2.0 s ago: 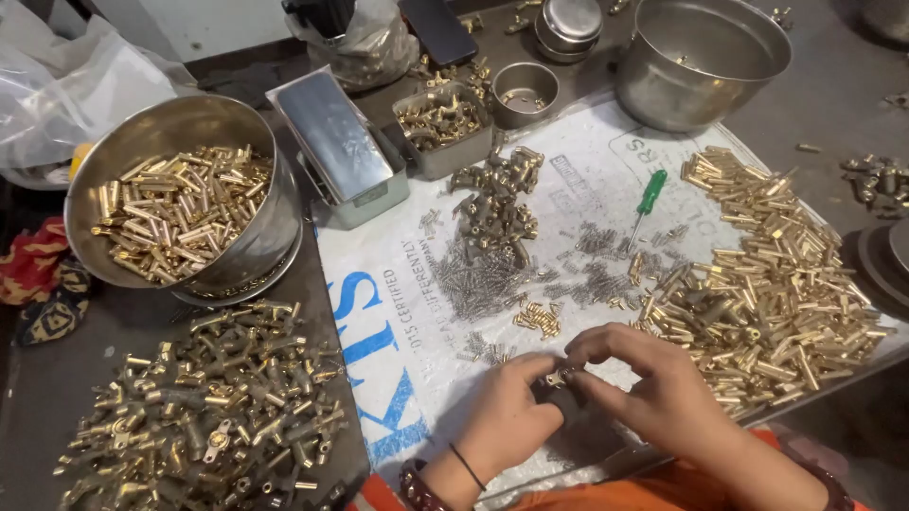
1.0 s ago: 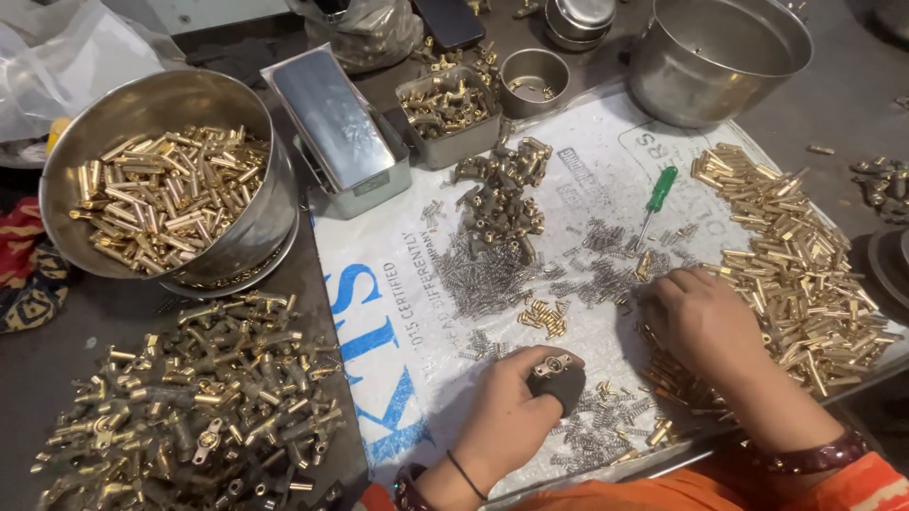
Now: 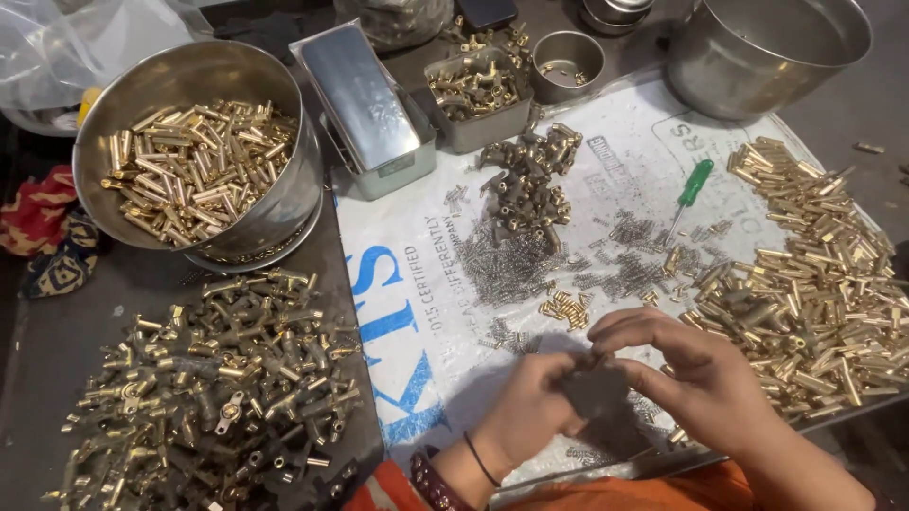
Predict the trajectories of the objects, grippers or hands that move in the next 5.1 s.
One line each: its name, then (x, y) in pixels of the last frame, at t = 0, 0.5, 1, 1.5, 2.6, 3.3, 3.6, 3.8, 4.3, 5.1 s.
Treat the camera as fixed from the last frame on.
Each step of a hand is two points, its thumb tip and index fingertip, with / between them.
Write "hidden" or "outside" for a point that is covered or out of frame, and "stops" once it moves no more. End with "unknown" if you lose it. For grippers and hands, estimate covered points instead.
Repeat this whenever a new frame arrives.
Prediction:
bunch of brass fittings: (571, 382) (574, 391) (560, 372) (564, 395) (565, 369) (557, 350) (566, 361) (579, 358) (548, 350) (500, 336)
left hand: (591, 403)/(599, 394) (580, 362)/(594, 390) (552, 334)/(578, 375) (557, 363)/(575, 373) (583, 388)/(580, 330) (578, 367)/(582, 342) (582, 378)/(582, 353) (580, 386)/(580, 362) (572, 366)/(583, 309) (470, 287)/(511, 287)
right hand: (618, 375)/(606, 353) (662, 404)/(631, 368) (621, 369)/(608, 347) (598, 396)/(590, 372) (652, 326)/(639, 297) (609, 321)/(606, 300) (629, 343)/(617, 317) (609, 365)/(602, 346) (716, 284)/(702, 260) (723, 313)/(734, 292)

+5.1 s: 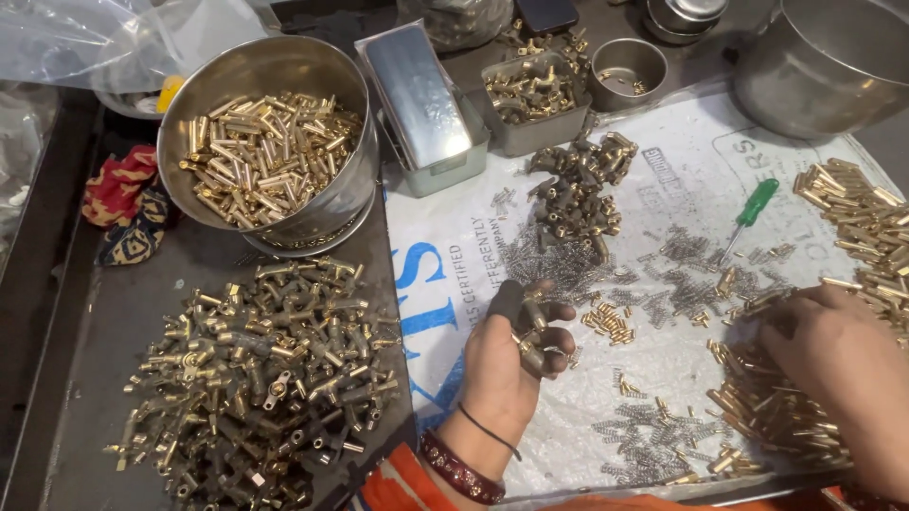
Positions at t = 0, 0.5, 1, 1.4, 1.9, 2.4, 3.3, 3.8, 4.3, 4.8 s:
bunch of brass fittings: (534, 335) (518, 326) (486, 316) (503, 316) (602, 373) (624, 378) (591, 382) (585, 382) (578, 382) (594, 390)
left hand: (508, 283)/(548, 287) (482, 275)/(540, 272) (451, 270)/(492, 255) (470, 266)/(519, 261) (611, 396)/(623, 356) (616, 402)/(631, 355) (590, 334)/(614, 389) (581, 324)/(612, 386) (571, 329)/(604, 366) (585, 350)/(608, 366)
right hand: (769, 334)/(782, 313) (767, 315)/(778, 311) (769, 318)/(780, 310) (773, 316)/(782, 310) (687, 362)/(673, 336) (653, 360)/(653, 350) (656, 344)/(648, 324) (641, 330)/(644, 320) (643, 369)/(642, 353) (625, 390)/(626, 367)

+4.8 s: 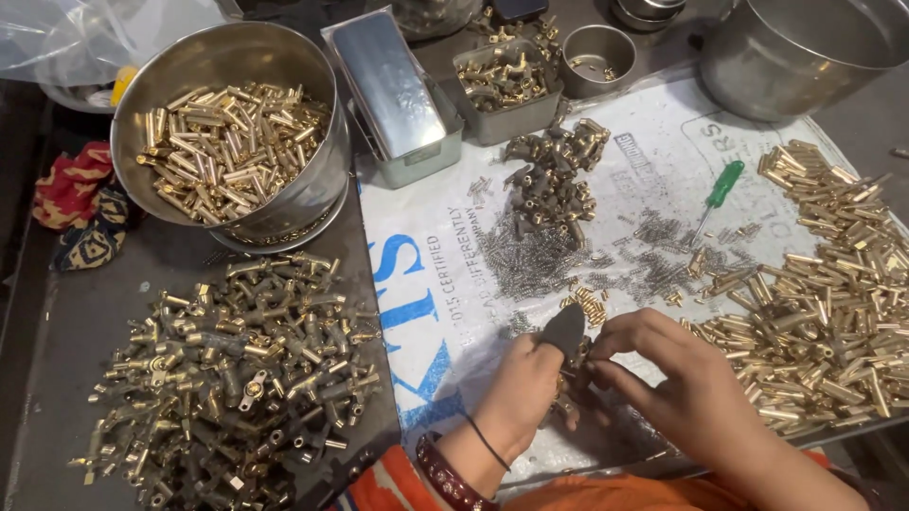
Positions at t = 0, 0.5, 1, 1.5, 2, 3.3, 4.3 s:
bunch of brass fittings: (574, 378) (559, 382) (567, 380) (575, 378) hidden (593, 382) (594, 369)
flanged brass fitting: hidden hidden hidden (631, 350) (624, 362) (609, 376) (601, 365)
left hand: (564, 339)/(587, 354) (549, 310)/(598, 375) (590, 374)/(604, 387) (622, 389)/(620, 324) (600, 386)/(632, 349) (596, 407)/(614, 377) (596, 393)/(612, 363)
right hand: (604, 376)/(604, 352) (656, 341)/(657, 337) (782, 316)/(797, 301) (663, 336)/(658, 335) (636, 345)/(637, 362) (630, 287)/(631, 275) (624, 254)/(632, 245)

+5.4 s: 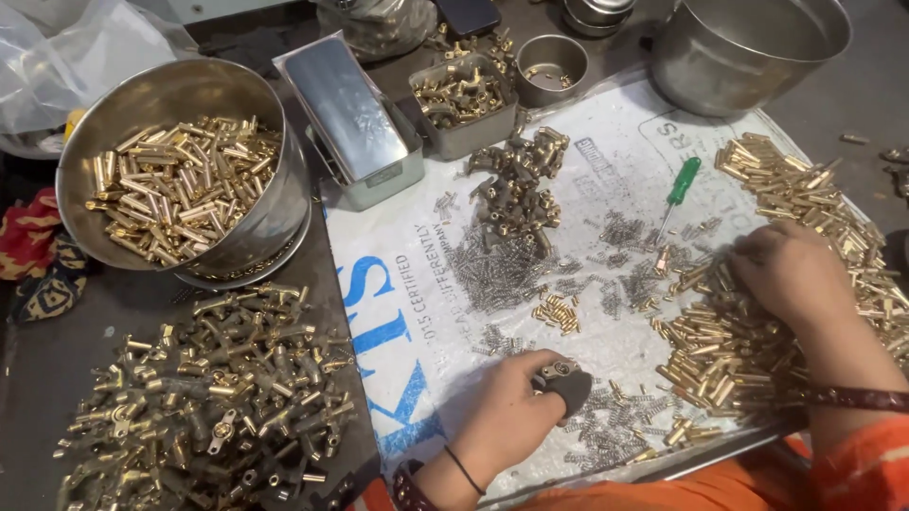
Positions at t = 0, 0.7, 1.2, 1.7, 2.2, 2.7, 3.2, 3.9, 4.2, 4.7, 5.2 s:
bunch of brass fittings: (555, 372) (571, 375) (542, 406) (523, 395) (527, 382) (531, 395) (511, 374) (478, 340) stops
flanged brass fittings: hidden hidden hidden hidden hidden hidden hidden hidden (565, 372) (537, 362) (532, 359)
left hand: (568, 393)/(573, 375) (575, 406)/(586, 378) (558, 365)/(580, 371) (539, 329)/(558, 352) (522, 331)/(548, 349) (538, 349)/(551, 360) (527, 353)/(541, 334) (593, 410)/(581, 347) (578, 399)/(594, 365) (525, 329)/(568, 330) (517, 323)/(557, 340)
right hand: (732, 260)/(743, 245) (602, 358)/(582, 353) (609, 321)/(600, 309) (572, 351)/(568, 334) (576, 365)/(558, 341) (573, 378)/(566, 354) (790, 278)/(794, 268) (662, 377)/(641, 342) (729, 291)/(737, 261) (744, 305)/(740, 289) (629, 331)/(594, 332)

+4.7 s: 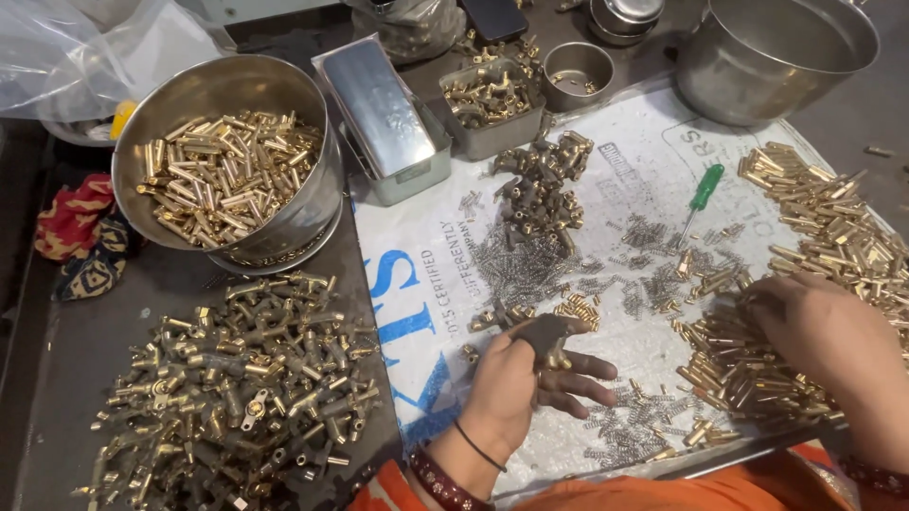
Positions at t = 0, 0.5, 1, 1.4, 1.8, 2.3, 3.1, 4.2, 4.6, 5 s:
flanged brass fitting: hidden (625, 344) (615, 348) (615, 348) (620, 353) (597, 377) (573, 353) (565, 349) (572, 358) (572, 364)
flanged brass fittings: (555, 355) (550, 353) (549, 340) (553, 348) (549, 356) (574, 379) (563, 369) (553, 366) (557, 372) (560, 377)
left hand: (546, 322)/(587, 325) (537, 316)/(576, 335) (559, 360)/(561, 319) (572, 367)/(578, 340) (574, 379)/(576, 336) (593, 406)/(606, 369) (580, 370)/(573, 331) (571, 373)/(582, 339) (591, 376)/(581, 364) (599, 380)/(575, 374)
right hand: (762, 310)/(759, 294) (646, 330)/(611, 330) (634, 336)/(595, 335) (635, 331)/(595, 336) (636, 334)/(615, 322) (671, 278)/(663, 263) (604, 357)/(595, 340) (633, 339)/(617, 319) (588, 384)/(589, 370) (582, 387)/(594, 371)

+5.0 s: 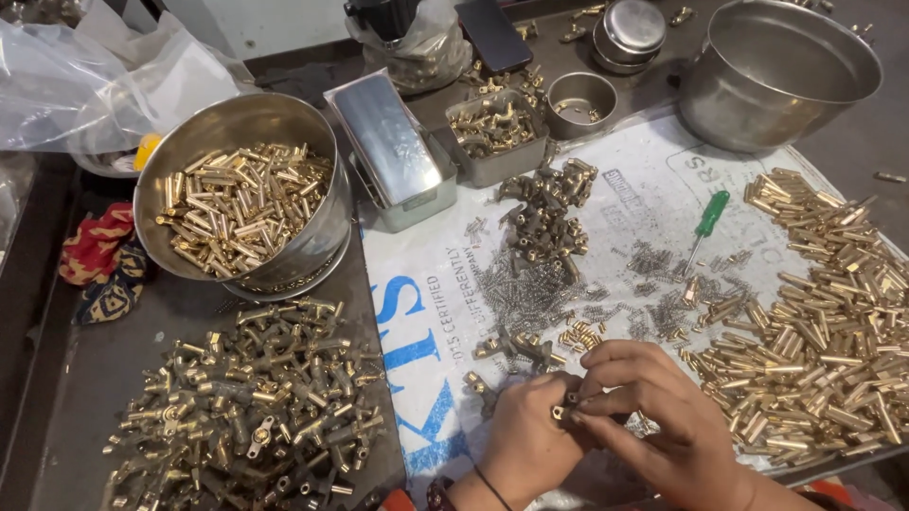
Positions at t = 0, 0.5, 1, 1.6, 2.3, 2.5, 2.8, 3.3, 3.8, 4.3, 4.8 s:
flanged brass fitting: (572, 399) (576, 391) (588, 407) (590, 405) hidden hidden hidden hidden hidden hidden hidden
flanged brass fittings: (561, 412) (562, 410) (570, 421) (567, 411) (571, 414) (563, 396) (568, 396) (569, 397) (583, 405) (584, 437) (560, 408)
left hand: (599, 416)/(576, 408) (580, 420)/(578, 378) (603, 431)/(603, 395) (606, 439)/(606, 419) (579, 436)/(593, 396) (609, 428)/(601, 392) (604, 423)/(604, 396) (596, 420)/(600, 400) (596, 430)/(599, 406) (592, 403)/(611, 423) (557, 360)/(582, 409)
right hand: (580, 424)/(591, 408) (616, 383)/(600, 357) (634, 421)/(606, 403) (621, 420)/(605, 402) (617, 418)/(602, 399) (707, 298)/(703, 276) (755, 315)/(762, 302) (629, 376)/(610, 353) (610, 388)/(603, 377) (606, 395)/(597, 378) (617, 339)/(601, 319)

